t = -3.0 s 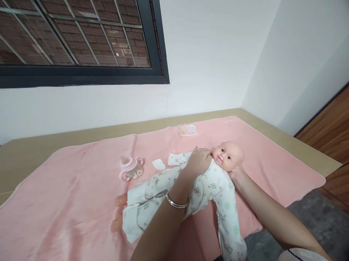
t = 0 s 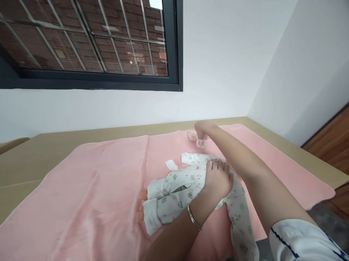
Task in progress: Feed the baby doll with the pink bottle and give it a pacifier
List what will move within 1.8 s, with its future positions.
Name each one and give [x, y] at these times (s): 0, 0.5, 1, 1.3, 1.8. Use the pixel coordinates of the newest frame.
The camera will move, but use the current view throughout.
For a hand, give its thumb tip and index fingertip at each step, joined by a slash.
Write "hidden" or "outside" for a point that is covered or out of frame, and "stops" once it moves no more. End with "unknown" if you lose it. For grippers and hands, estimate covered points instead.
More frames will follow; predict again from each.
pink baby bottle with handles: [201, 141] [225, 146] stops
right hand: [207, 138]/[204, 138] [229, 146]/[226, 143] [238, 144]/[239, 140] [240, 150]/[238, 147] [254, 166]/[248, 166]

